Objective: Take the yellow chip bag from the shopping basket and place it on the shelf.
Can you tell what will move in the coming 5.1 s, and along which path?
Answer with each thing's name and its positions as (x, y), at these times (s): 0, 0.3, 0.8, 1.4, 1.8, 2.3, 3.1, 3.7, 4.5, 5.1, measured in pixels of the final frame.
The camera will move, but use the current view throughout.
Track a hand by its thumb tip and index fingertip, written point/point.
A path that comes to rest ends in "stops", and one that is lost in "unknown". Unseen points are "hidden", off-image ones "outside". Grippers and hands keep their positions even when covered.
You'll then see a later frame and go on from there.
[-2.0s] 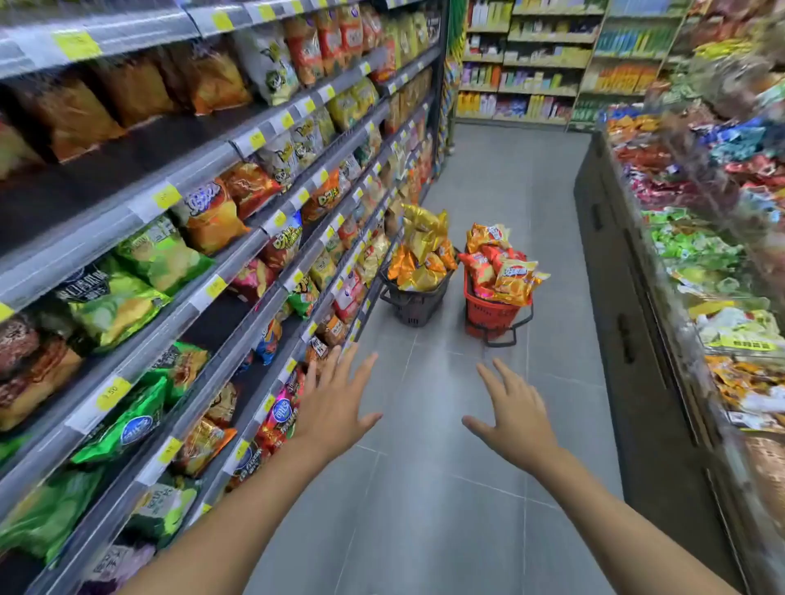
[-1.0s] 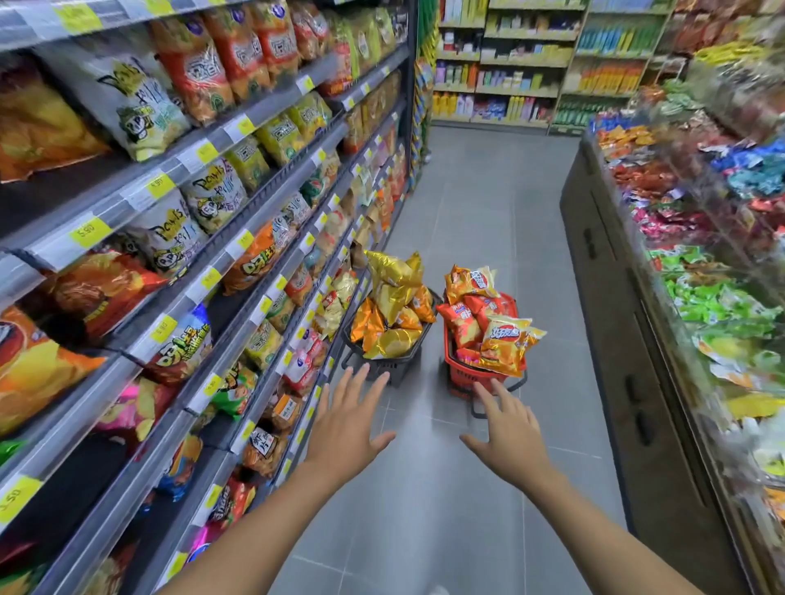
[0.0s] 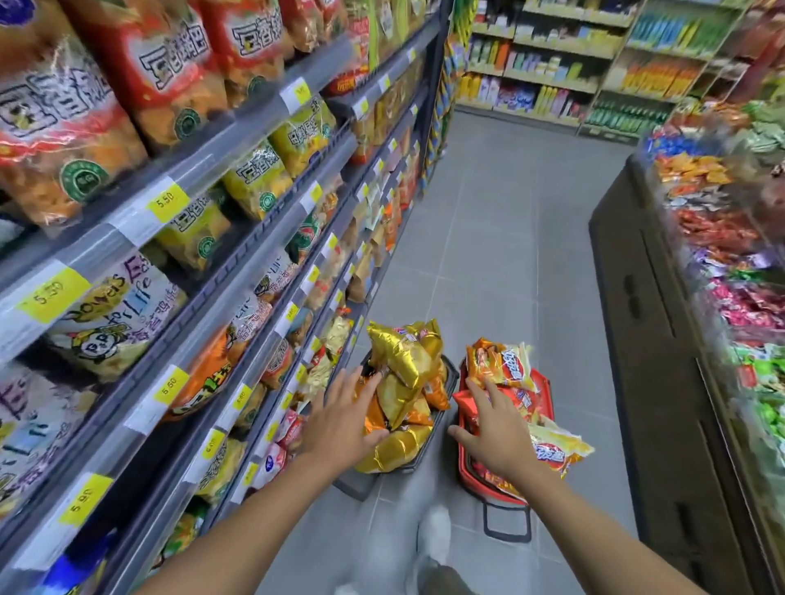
yellow potato chip bag: (402, 355) (402, 355) (398, 358) (396, 368) (386, 365) (356, 375) (354, 374) (364, 325) (395, 292) (368, 361)
yellow potato chip bag: (428, 342) (428, 342) (428, 342) (428, 342) (428, 342) (426, 345) (436, 336) (452, 299) (490, 249) (471, 284)
left hand: (390, 423)/(376, 365) (402, 367)/(372, 330) (420, 335)/(382, 351) (414, 349)/(388, 357) (403, 342)/(385, 345) (373, 351)/(349, 346) (372, 353)/(342, 344) (375, 322)/(351, 304) (435, 291)/(387, 268) (440, 378)/(371, 358)
right hand: (447, 424)/(469, 377) (451, 367)/(465, 331) (456, 338)/(465, 318) (466, 352)/(469, 333) (445, 337)/(456, 333) (426, 334)/(442, 335) (442, 323)/(448, 319) (470, 275)/(469, 257) (518, 188)/(506, 198) (511, 212)/(499, 231)

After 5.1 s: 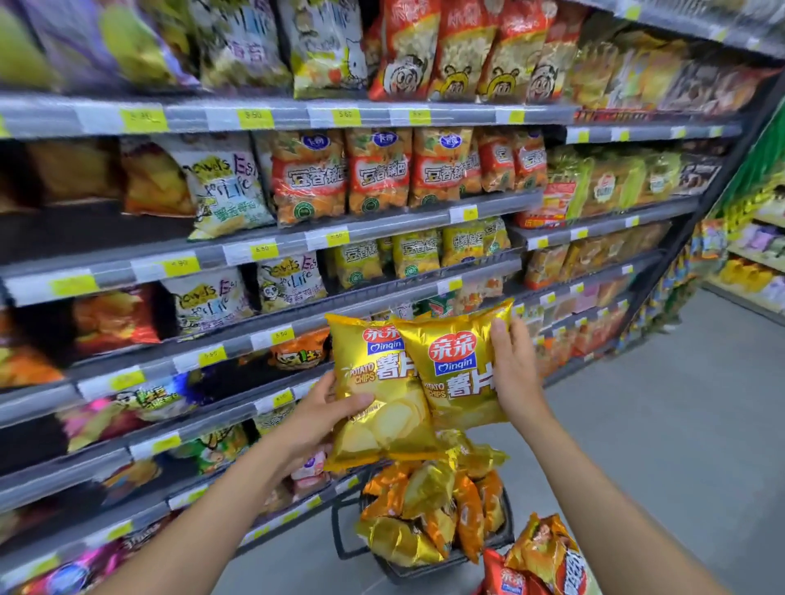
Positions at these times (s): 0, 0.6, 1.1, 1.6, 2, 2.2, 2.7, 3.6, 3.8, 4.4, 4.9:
yellow potato chip bag: (378, 393) (179, 410) outside outside hidden hidden outside outside outside outside outside
yellow potato chip bag: (460, 368) (248, 364) outside outside outside outside outside outside outside outside outside
left hand: (376, 400)/(360, 370) (158, 422)/(160, 387) outside outside unknown
right hand: (492, 318)/(484, 331) (247, 400)/(269, 280) outside outside outside outside outside outside outside outside outside

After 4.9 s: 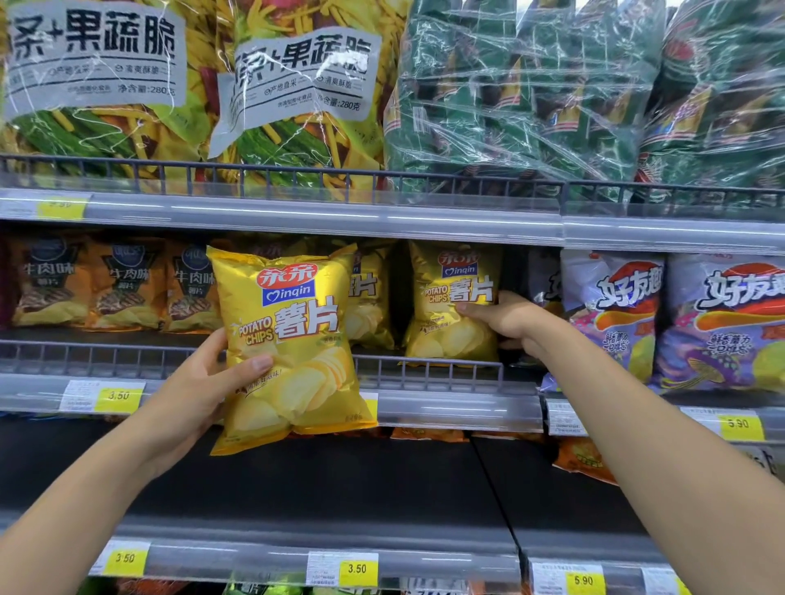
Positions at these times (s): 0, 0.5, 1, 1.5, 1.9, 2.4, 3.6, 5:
yellow potato chip bag: (291, 347) (327, 354) (468, 268) (497, 293) (484, 297) (482, 306) (468, 305) (465, 309)
left hand: (273, 358)/(269, 318) (311, 372)/(304, 329) (453, 317)/(435, 252) (465, 340)/(454, 274) (468, 343)/(436, 264) (460, 313)/(421, 238) (443, 314)/(423, 284) (430, 343)/(401, 303)
right hand: (456, 300)/(471, 301) (472, 301)/(484, 289) (485, 321)/(502, 267) (498, 345)/(518, 298) (483, 348)/(507, 293) (493, 324)/(549, 256) (471, 345)/(481, 311) (491, 371)/(506, 346)

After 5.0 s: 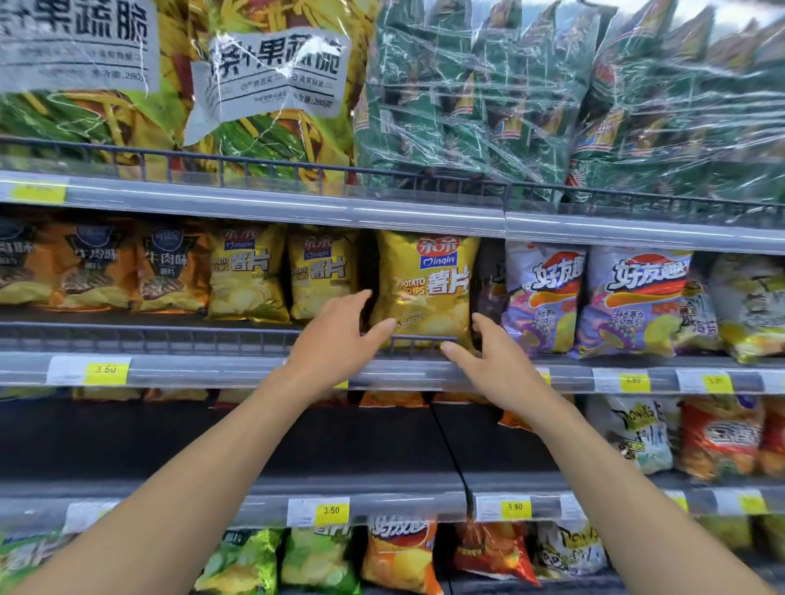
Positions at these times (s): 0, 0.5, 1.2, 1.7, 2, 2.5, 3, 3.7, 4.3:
left hand: (394, 318)/(370, 284) (440, 592)/(421, 496) outside outside outside outside outside outside outside
right hand: (444, 340)/(458, 320) outside/(557, 515) outside unknown

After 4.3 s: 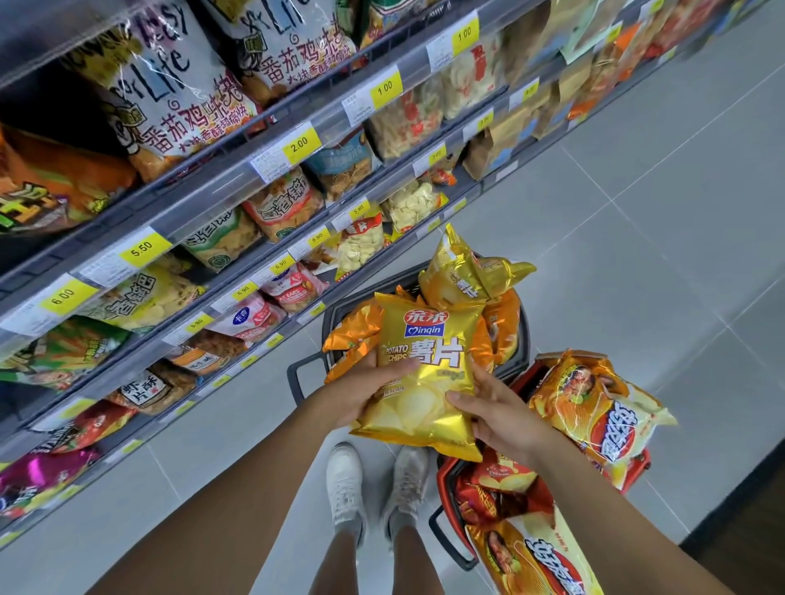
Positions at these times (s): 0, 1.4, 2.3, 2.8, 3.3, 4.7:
yellow potato chip bag: (420, 374) (293, 384) (327, 310) (230, 276) (23, 328) hidden
yellow potato chip bag: (454, 272) (447, 279) (450, 241) (370, 146) (203, 109) hidden
left hand: (423, 363)/(413, 344) (302, 373)/(290, 356) (333, 304)/(293, 269) (174, 260)/(197, 205) unknown
right hand: (443, 397)/(439, 359) (465, 297)/(475, 278) (463, 253)/(494, 237) unknown

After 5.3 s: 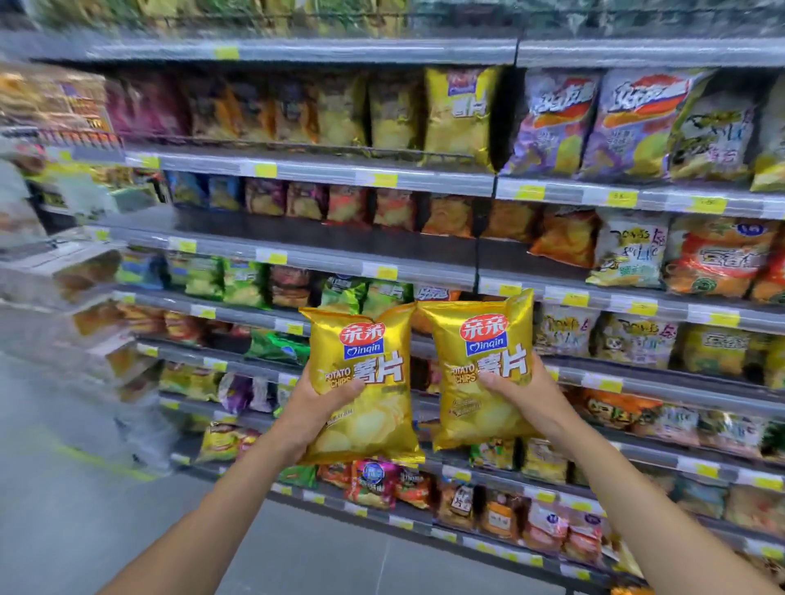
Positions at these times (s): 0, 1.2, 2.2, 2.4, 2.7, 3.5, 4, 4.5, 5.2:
yellow potato chip bag: (361, 385) (285, 197) (273, 154) (274, 155) (273, 155) (276, 157) (276, 156) (295, 127) (362, 99)
yellow potato chip bag: (483, 371) (383, 183) (359, 97) (360, 105) (363, 112) (371, 120) (375, 116) (331, 90) hidden
left hand: (364, 386)/(349, 361) (287, 197)/(276, 182) (270, 149)/(271, 139) (271, 152)/(272, 139) (267, 148)/(274, 140) (271, 149)/(276, 139) (272, 150)/(275, 139) (292, 129)/(292, 109) (338, 109)/(342, 95)
right hand: (474, 378)/(494, 352) (376, 187)/(394, 176) (348, 122)/(375, 95) (353, 131)/(377, 104) (360, 137)/(373, 123) (361, 107)/(390, 121) (364, 106)/(395, 111) (315, 124)/(332, 118) (371, 125)/(383, 102)

